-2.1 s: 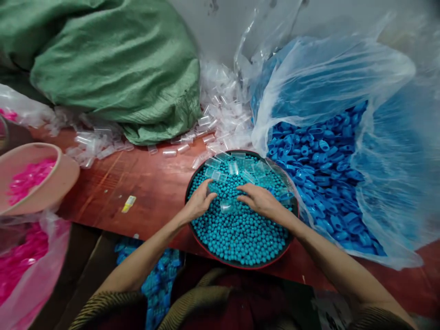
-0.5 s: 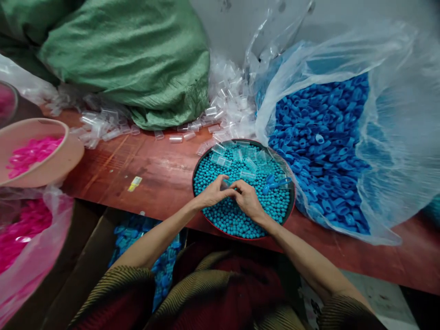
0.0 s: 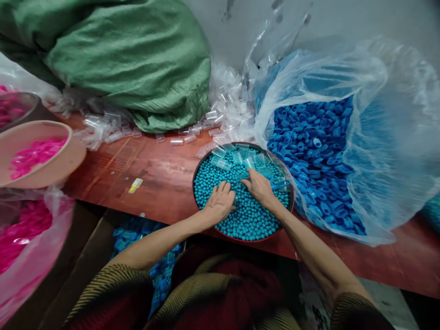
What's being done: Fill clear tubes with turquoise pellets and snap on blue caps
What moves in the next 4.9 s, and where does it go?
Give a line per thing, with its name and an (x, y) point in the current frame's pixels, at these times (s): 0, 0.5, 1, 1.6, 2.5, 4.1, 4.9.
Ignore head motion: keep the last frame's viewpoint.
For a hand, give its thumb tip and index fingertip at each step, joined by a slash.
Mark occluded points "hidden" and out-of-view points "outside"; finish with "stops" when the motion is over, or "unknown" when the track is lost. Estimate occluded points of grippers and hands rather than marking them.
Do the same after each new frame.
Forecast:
clear tube with turquoise pellets: (229, 188) (233, 187) (236, 187) (237, 189) (239, 191) hidden (226, 182)
left hand: (234, 207)/(232, 199) (236, 201)/(237, 185) (233, 201)/(237, 188) (231, 202)/(237, 188) (232, 203)/(237, 183) (219, 190)/(221, 176) (236, 188)/(225, 169)
right hand: (243, 179)/(245, 175) (245, 166)/(248, 161) (241, 184)/(236, 177) (234, 161)/(233, 153) (241, 183)/(233, 179) (241, 157)/(238, 159) (232, 159)/(223, 165)

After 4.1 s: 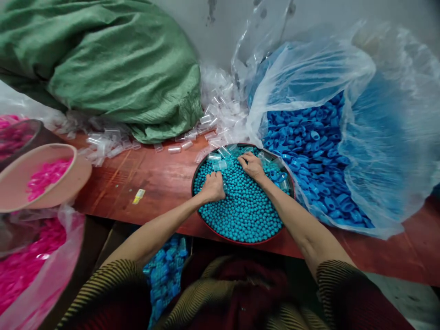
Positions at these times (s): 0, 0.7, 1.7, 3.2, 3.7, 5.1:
clear tube with turquoise pellets: hidden (226, 185) (228, 186) (231, 186) (235, 189) (232, 193)
left hand: (219, 194)/(221, 179) (236, 190)/(224, 172) (239, 190)/(223, 168) (236, 187)/(235, 177) (238, 190)/(238, 178) (239, 201)/(235, 178)
right hand: (238, 158)/(236, 161) (229, 162)/(221, 168) (230, 183)/(228, 174) (238, 183)/(232, 180) (241, 189)/(235, 185) (241, 190)/(237, 188)

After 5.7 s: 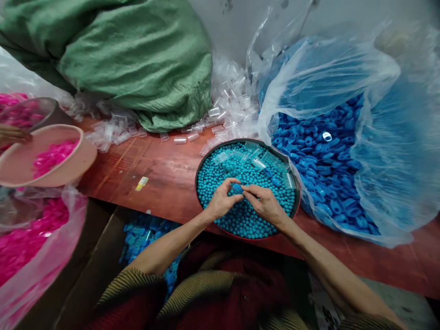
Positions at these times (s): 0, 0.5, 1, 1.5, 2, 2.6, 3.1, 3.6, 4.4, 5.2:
clear tube with turquoise pellets: (235, 192) (238, 188) (238, 191) (233, 195) (177, 166) (173, 161) stops
left hand: (242, 195)/(240, 183) (241, 194)/(241, 174) (244, 193)/(243, 181) (239, 194)/(238, 188) (190, 176)/(191, 168) (239, 181)/(238, 178) (240, 179)/(241, 179) (242, 185)/(243, 172) (244, 184)/(243, 171) (246, 184)/(245, 176)
right hand: (244, 194)/(237, 190) (239, 195)/(238, 179) (229, 208)/(239, 178) (224, 206)/(232, 184) (272, 180)/(271, 179) (259, 181)/(255, 180) (245, 176)/(242, 175) (246, 178)/(244, 181) (249, 175)/(246, 176) (245, 182)/(242, 184)

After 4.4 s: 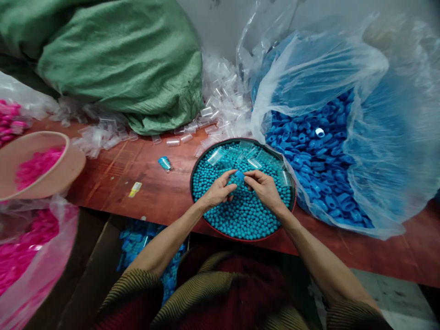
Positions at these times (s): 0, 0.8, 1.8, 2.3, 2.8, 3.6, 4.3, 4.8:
clear tube with turquoise pellets: (235, 181) (233, 184) (232, 183) (234, 190) (172, 185) (151, 192) stops
clear tube with turquoise pellets: hidden hidden hidden hidden hidden (233, 175) (232, 175) (237, 186)
left hand: (239, 185)/(237, 171) (240, 185)/(240, 177) (238, 187)/(236, 170) (240, 188)/(239, 183) (176, 182)/(173, 170) (235, 182)/(231, 173) (237, 182)/(238, 173) (242, 179)/(242, 176)
right hand: (243, 176)/(241, 177) (240, 183)/(236, 185) (228, 201)/(232, 173) (225, 203)/(232, 178) (254, 182)/(250, 178) (239, 181)/(238, 180) (247, 160)/(241, 151) (301, 160)/(309, 156)

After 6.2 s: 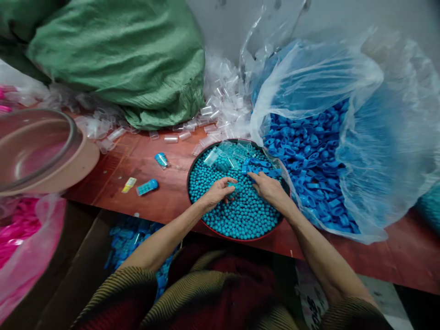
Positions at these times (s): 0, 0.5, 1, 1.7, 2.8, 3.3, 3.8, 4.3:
left hand: (239, 187)/(237, 183) (238, 189)/(237, 184) (238, 189)/(236, 180) (232, 192)/(233, 184) (235, 188)/(236, 180) (233, 191)/(233, 181) (232, 190)/(232, 173) (236, 189)/(236, 182)
right hand: (253, 184)/(249, 175) (249, 177)/(251, 177) (240, 184)/(235, 181) (247, 183)/(243, 184) (237, 188)/(233, 189) (242, 181)/(239, 171) (238, 181)/(232, 169) (223, 202)/(231, 177)

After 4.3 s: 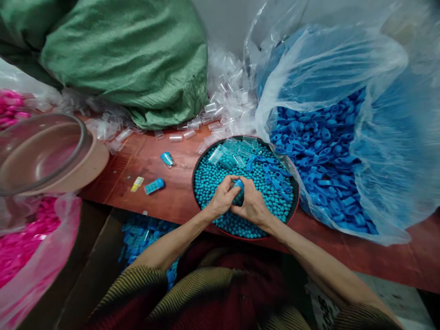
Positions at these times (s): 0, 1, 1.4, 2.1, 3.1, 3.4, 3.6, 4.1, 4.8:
clear tube with turquoise pellets: (238, 192) (169, 184) stops
clear tube with turquoise pellets: hidden hidden hidden (236, 173) (237, 181) (239, 183) (239, 184) (239, 188) (241, 191)
left hand: (241, 187)/(241, 180) (218, 168)/(215, 162) (236, 165)/(233, 160) (236, 176)/(235, 175) (244, 183)/(242, 174) (244, 185)/(243, 176) (243, 186)/(244, 176) (243, 189)/(241, 182) (244, 191)/(243, 184)
right hand: (228, 201)/(236, 175) (252, 173)/(251, 175) (247, 182)/(246, 186) (251, 179)/(251, 174) (247, 186)/(238, 179) (249, 190)/(239, 181) (249, 192)/(239, 184) (248, 188)/(247, 179) (229, 204)/(241, 177)

